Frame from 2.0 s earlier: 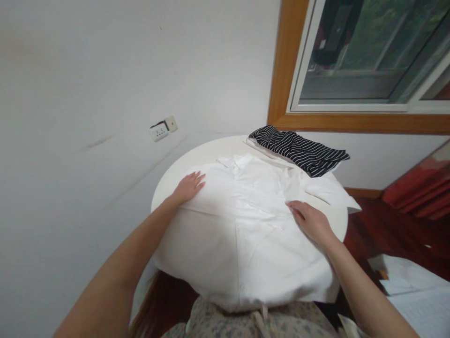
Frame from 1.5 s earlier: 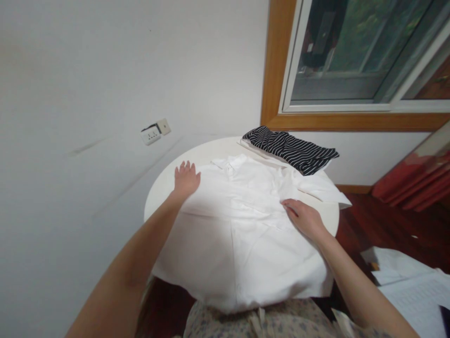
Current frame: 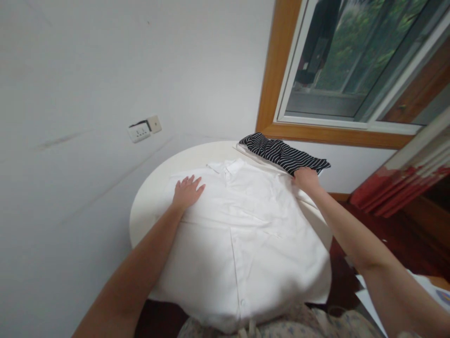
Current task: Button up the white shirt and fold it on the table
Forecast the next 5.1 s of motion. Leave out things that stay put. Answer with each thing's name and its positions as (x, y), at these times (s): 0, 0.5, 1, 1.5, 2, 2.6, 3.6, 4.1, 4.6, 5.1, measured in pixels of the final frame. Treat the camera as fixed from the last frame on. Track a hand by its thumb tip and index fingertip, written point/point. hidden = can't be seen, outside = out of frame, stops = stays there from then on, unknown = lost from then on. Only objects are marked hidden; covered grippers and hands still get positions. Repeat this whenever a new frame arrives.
left hand: (203, 186)/(200, 178) (203, 186)/(200, 179) (203, 186)/(200, 178) (204, 186)/(200, 178) (203, 186)/(200, 178) (221, 192)/(224, 188) (166, 235)/(165, 228) (166, 237)/(165, 234) (166, 238)/(166, 235) (161, 232)/(158, 232)
right hand: (295, 177)/(297, 177) (277, 160)/(276, 164) (264, 180)/(263, 185) (296, 178)/(290, 179) (227, 230)/(217, 230) (256, 196)/(254, 182) (288, 196)/(279, 191) (256, 161)/(257, 167) unknown

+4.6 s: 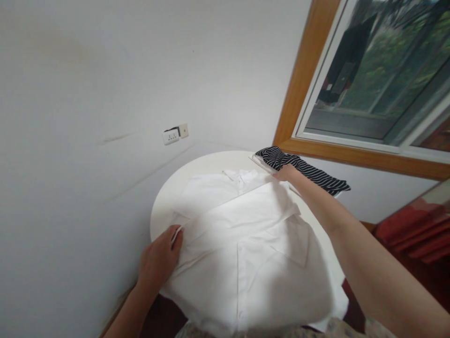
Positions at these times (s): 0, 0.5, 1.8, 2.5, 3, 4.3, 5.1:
left hand: (181, 233)/(180, 231) (177, 227)/(174, 226) (181, 226)/(177, 225) (182, 226)/(178, 225) (180, 227)/(175, 221) (228, 235)/(235, 221) (229, 238)/(236, 222)

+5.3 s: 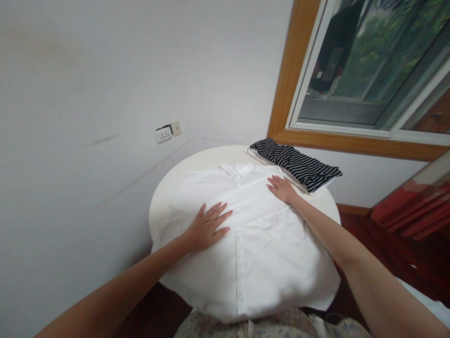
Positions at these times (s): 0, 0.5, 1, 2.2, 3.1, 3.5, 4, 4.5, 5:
left hand: (226, 228)/(231, 213) (226, 229)/(232, 213) (223, 207)/(226, 199) (206, 170)/(202, 169) (221, 177)/(221, 171) (221, 177)/(218, 171) (211, 175)/(211, 170) (203, 172)/(202, 169) (208, 171)/(205, 170)
right hand: (268, 186)/(269, 179) (269, 185)/(272, 178) (269, 185)/(271, 178) (268, 185)/(271, 178) (269, 185)/(271, 179) (270, 185)/(271, 179) (247, 183)/(247, 176) (262, 169)/(263, 166) (260, 169)/(261, 168)

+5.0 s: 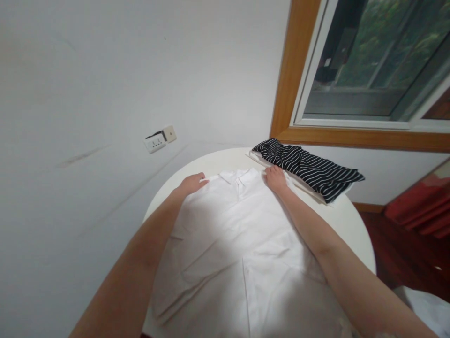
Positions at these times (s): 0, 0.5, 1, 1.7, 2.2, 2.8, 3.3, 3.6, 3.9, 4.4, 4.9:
white button-up shirt: (246, 253) (252, 271) (256, 279) (256, 287) (256, 288) (256, 288) (255, 285) (256, 282) (242, 235) stops
left hand: (207, 181)/(205, 180) (184, 202)/(180, 204) (179, 251)/(191, 237) (161, 264)/(183, 245) (196, 255)/(210, 241) (196, 234)/(201, 217) (178, 229)/(181, 220) (178, 208)/(179, 200) (186, 181)/(186, 177) unknown
right hand: (266, 175)/(267, 174) (293, 190)/(288, 187) (309, 245)/(297, 242) (326, 264)/(307, 258) (289, 251)/(275, 240) (289, 222)/(286, 207) (302, 216)/(298, 210) (294, 190)/(290, 186) (281, 170)/(279, 169) (286, 161)/(282, 162) (277, 166)/(285, 168)

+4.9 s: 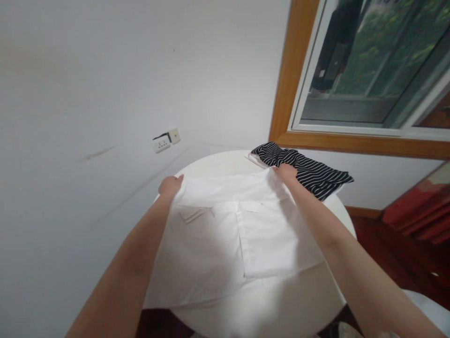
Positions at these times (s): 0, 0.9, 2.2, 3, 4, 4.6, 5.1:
left hand: (183, 175)/(180, 184) (182, 179)/(176, 178) (212, 187)/(208, 180) (230, 206)/(230, 195) (232, 209)/(230, 208) (233, 217)/(225, 212) (246, 291)/(251, 264)
right hand: (273, 167)/(281, 169) (276, 163)/(274, 161) (260, 179)/(260, 172) (244, 204)/(241, 194) (247, 209)/(242, 203) (256, 213)/(251, 205) (273, 282)/(261, 261)

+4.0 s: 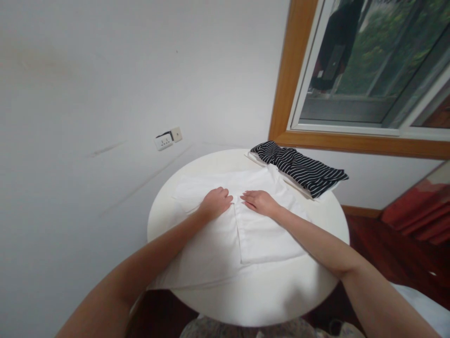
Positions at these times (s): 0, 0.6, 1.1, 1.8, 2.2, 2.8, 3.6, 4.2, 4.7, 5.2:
white button-up shirt: (234, 223) (235, 224) (237, 221) (236, 220) (235, 218) (236, 209) (234, 187) (227, 188) (227, 189) (231, 189)
left hand: (230, 203)/(228, 202) (230, 210)/(224, 206) (241, 276)/(246, 253) (243, 283)/(242, 271) (230, 266)/(239, 263) (170, 243)/(178, 235) (185, 175)/(181, 176) (187, 178)/(183, 182) (187, 177)/(182, 176) (232, 190)/(230, 183)
right hand: (245, 204)/(241, 199) (253, 207)/(249, 200) (266, 268)/(256, 250) (265, 281)/(258, 267) (268, 256)/(258, 252) (315, 227)/(312, 230) (283, 164)/(278, 159) (266, 169)/(265, 169) (239, 192)/(238, 184) (239, 192)/(239, 184)

